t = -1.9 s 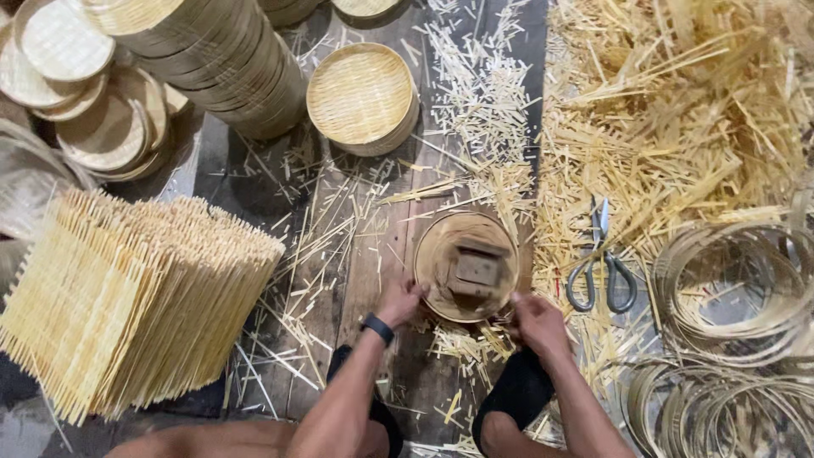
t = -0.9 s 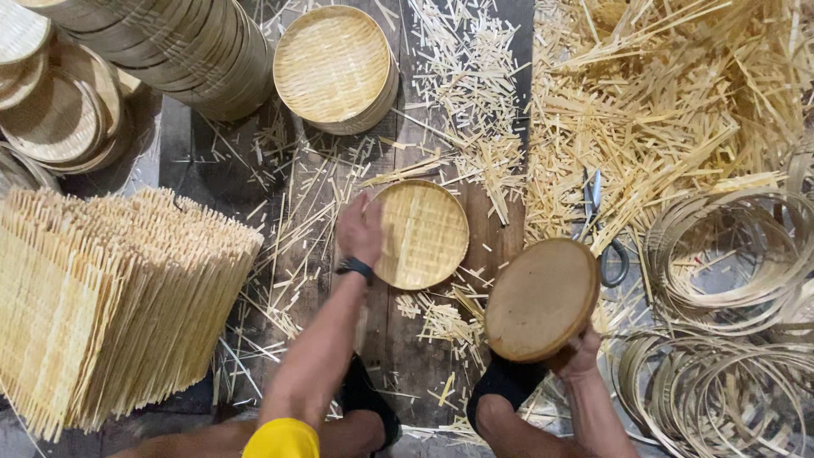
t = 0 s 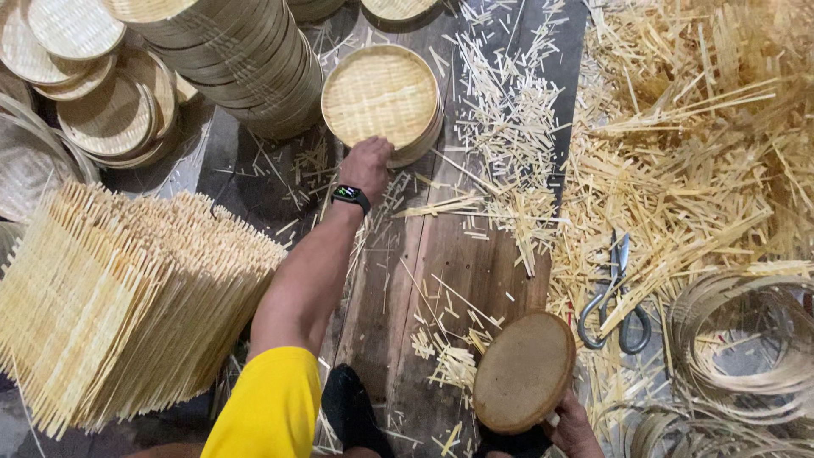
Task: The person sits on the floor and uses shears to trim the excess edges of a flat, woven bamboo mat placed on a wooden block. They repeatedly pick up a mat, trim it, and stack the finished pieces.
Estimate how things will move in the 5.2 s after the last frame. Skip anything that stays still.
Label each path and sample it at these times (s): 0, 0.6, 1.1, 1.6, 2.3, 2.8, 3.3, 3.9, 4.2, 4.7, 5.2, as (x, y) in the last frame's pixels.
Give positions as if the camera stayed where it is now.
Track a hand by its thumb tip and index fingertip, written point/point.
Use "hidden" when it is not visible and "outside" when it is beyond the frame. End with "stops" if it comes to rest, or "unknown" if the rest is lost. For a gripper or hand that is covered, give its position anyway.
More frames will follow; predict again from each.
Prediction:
round wooden mold block: (524, 373) (521, 365) (479, 308) (484, 305) (478, 299) (478, 299) (478, 299) hidden hidden hidden hidden
woven bamboo mat: (61, 305) (61, 305) (61, 305) (63, 283) (112, 261) (137, 242) (62, 142) (478, 309) (479, 308) (485, 308) (483, 316)
left hand: (375, 155)/(389, 143) (418, 221)/(413, 198) (340, 278)/(351, 236) (106, 333)/(91, 322) (156, 320)/(131, 277) (79, 301)/(71, 302) outside (426, 300)/(407, 279) (423, 304)/(414, 293) (427, 291)/(394, 264) (406, 274)/(380, 250)
right hand: (558, 384)/(539, 365) (559, 364)/(537, 346) (511, 352)/(500, 359) (504, 368)/(500, 368) (501, 365)/(502, 370) (498, 367)/(500, 370) (506, 363)/(504, 363) (533, 338)/(541, 324) (530, 335)/(538, 320) (737, 400)/(752, 404) (780, 386)/(786, 390)

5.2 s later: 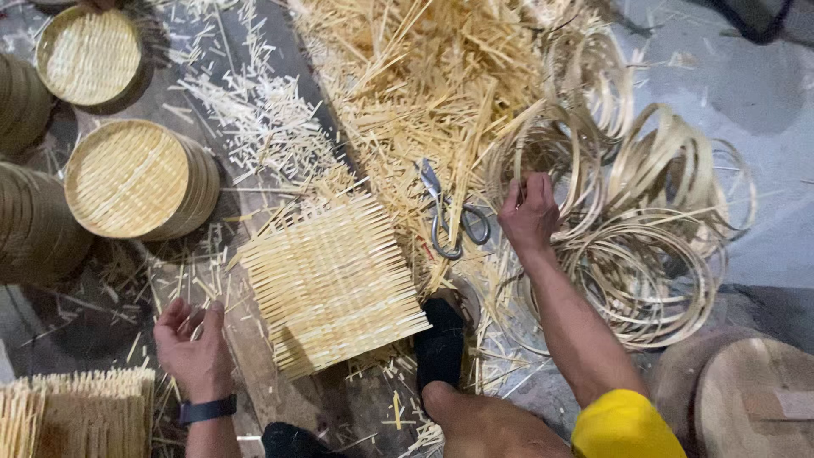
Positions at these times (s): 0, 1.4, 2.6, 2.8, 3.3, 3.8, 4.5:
thin bamboo hoop: (541, 163) (342, 378) (322, 325) (321, 311) (324, 282) (332, 287) (340, 290)
left hand: (218, 299)/(181, 297) (220, 311)/(258, 351) (236, 278)/(233, 308) (222, 288)/(250, 302) (260, 300)/(252, 292) (280, 312)/(270, 304) (289, 313)/(283, 308)
right hand: (516, 182)/(520, 182) (266, 359)/(271, 322) (336, 244)/(369, 267) (352, 233)/(360, 265) (373, 255)/(376, 244) (378, 264)/(380, 253) (383, 263)/(386, 253)

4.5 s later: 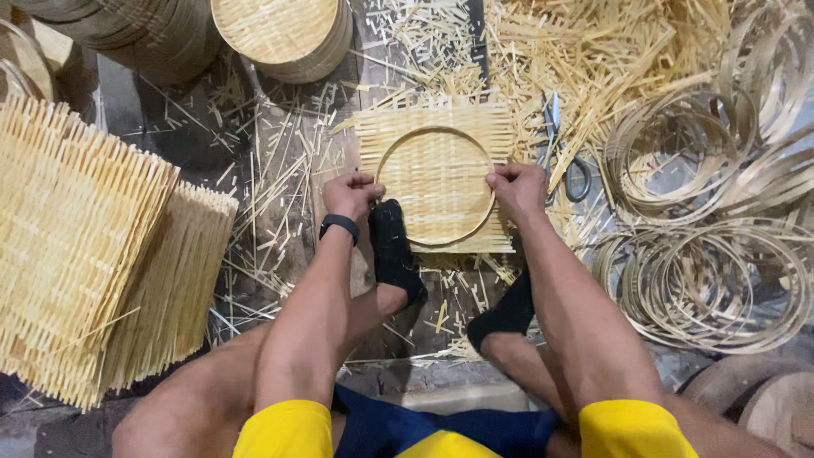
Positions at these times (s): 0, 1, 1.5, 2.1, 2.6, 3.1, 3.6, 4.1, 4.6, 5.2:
round wooden mold block: hidden hidden hidden (435, 167) (423, 183) (416, 178) (414, 182) (435, 183) (441, 187) (441, 194)
woven bamboo mat: (435, 178) (449, 153) (440, 173) (438, 162) (432, 187) (422, 177) (418, 180) (438, 181) (444, 185) (444, 193)
thin bamboo hoop: (435, 186) (446, 168) (439, 182) (435, 165) (425, 187) (416, 182) (414, 185) (435, 185) (442, 190) (441, 195)
metal shears: (558, 153) (558, 153) (558, 153) (558, 153) (568, 154) (567, 181) (597, 77) (514, 189) (499, 170) (513, 171)
left hand: (380, 186)/(375, 180) (438, 118)/(438, 115) (434, 118)/(434, 124) (442, 134)/(424, 107) (412, 236)/(406, 206) (430, 195)/(400, 155) (429, 199)/(396, 155) (470, 193)/(434, 163) (473, 203)/(444, 166) (459, 226)/(461, 181)
right hand: (492, 176)/(497, 169) (411, 228)/(412, 188) (454, 123)/(453, 130) (577, 162)/(594, 174) (562, 198)/(584, 181) (576, 223)/(573, 211) (591, 86)/(606, 106) (520, 207)/(539, 187) (511, 182)/(542, 173) (527, 179)/(538, 169)

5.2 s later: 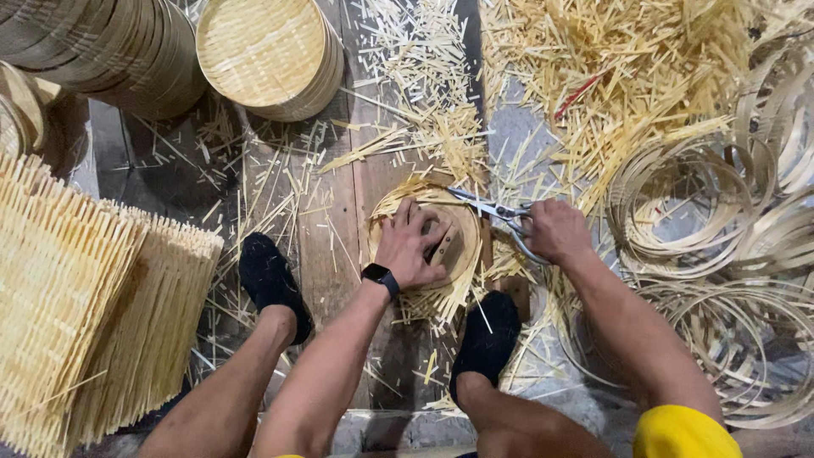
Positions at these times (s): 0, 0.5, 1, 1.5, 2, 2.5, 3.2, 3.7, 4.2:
round wooden mold block: (426, 242) (419, 238) (423, 235) (433, 240) (433, 244) (428, 230) (436, 228) (441, 217) (436, 222)
woven bamboo mat: (426, 244) (417, 237) (425, 236) (435, 239) (435, 243) (430, 230) (439, 228) (445, 219) (438, 226)
thin bamboo hoop: (426, 243) (418, 237) (425, 236) (435, 239) (435, 244) (430, 230) (439, 228) (445, 219) (438, 226)
metal shears: (502, 218) (498, 220) (498, 215) (498, 226) (489, 216) (490, 208) (497, 208) (506, 208) (526, 226)
left hand: (443, 276)/(447, 228) (456, 241)/(412, 194) (450, 262)/(448, 206) (453, 266)/(462, 211) (444, 289)/(473, 232) (456, 255)/(439, 210) (438, 271)/(459, 229) (478, 236)/(451, 186) (459, 253)/(464, 194)
right hand: (518, 225)/(530, 214) (509, 232)/(536, 220) (520, 225)/(537, 214) (512, 241)/(537, 231) (509, 233)/(535, 212) (520, 219)/(531, 222) (513, 220)/(537, 215) (531, 213)/(540, 206) (529, 221)/(544, 215)

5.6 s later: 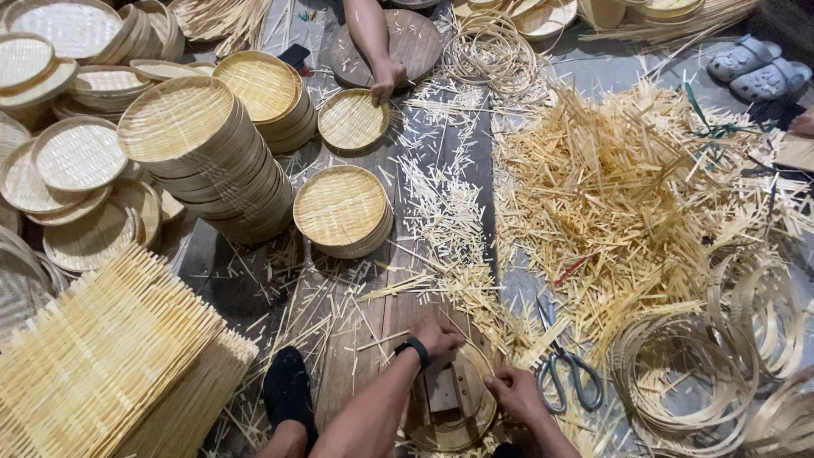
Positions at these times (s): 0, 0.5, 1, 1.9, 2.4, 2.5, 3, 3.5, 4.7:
round wooden mold block: (448, 394) (448, 394) (439, 386) (437, 369) (459, 370) (468, 365) (496, 379) (438, 361) (438, 361)
woven bamboo mat: (450, 398) (449, 404) (439, 390) (438, 371) (451, 358) (460, 353) (381, 326) (377, 326) (443, 309)
thin bamboo hoop: (450, 398) (449, 404) (439, 390) (438, 371) (451, 358) (460, 353) (381, 326) (377, 326) (443, 309)
left hand: (461, 342)/(457, 337) (459, 340)/(443, 325) (395, 372)/(391, 372) (408, 400)/(408, 398) (434, 338)/(443, 339) (437, 330)/(447, 345) (335, 291)/(339, 286) (324, 286)/(328, 300) (427, 368)/(429, 358)
right hand: (493, 384)/(497, 386) (483, 383)/(491, 391) (483, 403)/(487, 409) (476, 398)/(479, 410) (454, 384)/(469, 366) (460, 383)/(474, 368) (536, 392)/(511, 376) (509, 366)/(492, 362) (468, 447)/(474, 450)

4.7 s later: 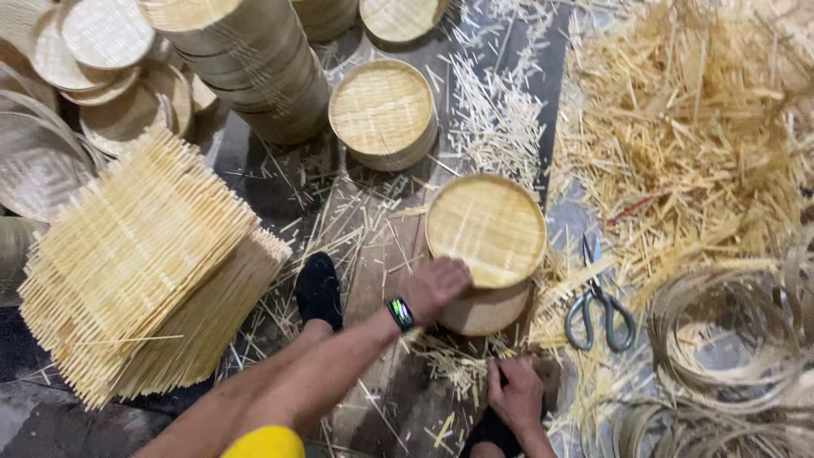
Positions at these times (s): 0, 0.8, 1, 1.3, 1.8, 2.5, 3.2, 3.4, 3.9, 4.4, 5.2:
woven bamboo mat: (486, 230) (379, 110) (374, 106) (387, 109) stops
thin bamboo hoop: (486, 230) (379, 110) (374, 106) (387, 109) stops
woven bamboo mat: (137, 252) (137, 252) (137, 252) (137, 252) (122, 259) (99, 157) (474, 292) (470, 288) (467, 292) (471, 303) (450, 344)
thin bamboo hoop: hidden hidden hidden hidden hidden hidden hidden hidden (757, 339) (787, 356) outside
left hand: (461, 287)/(465, 278) (377, 163)/(391, 147) (376, 154)/(378, 124) (250, 237)/(199, 157) (174, 298)/(149, 262) (45, 198)/(63, 205) (423, 286)/(405, 272) (419, 285)/(412, 278) (413, 292)/(407, 292) (418, 292)/(411, 288) (497, 273)/(523, 285)
right hand: (492, 364)/(498, 367) (496, 363)/(500, 362) (495, 364)/(500, 365) (494, 366)/(499, 366) (498, 362)/(502, 363) (509, 362)/(513, 357) (522, 302)/(547, 290) (523, 301)/(549, 291) (532, 306)/(535, 307) (709, 323)/(716, 330) (522, 318)/(529, 291)

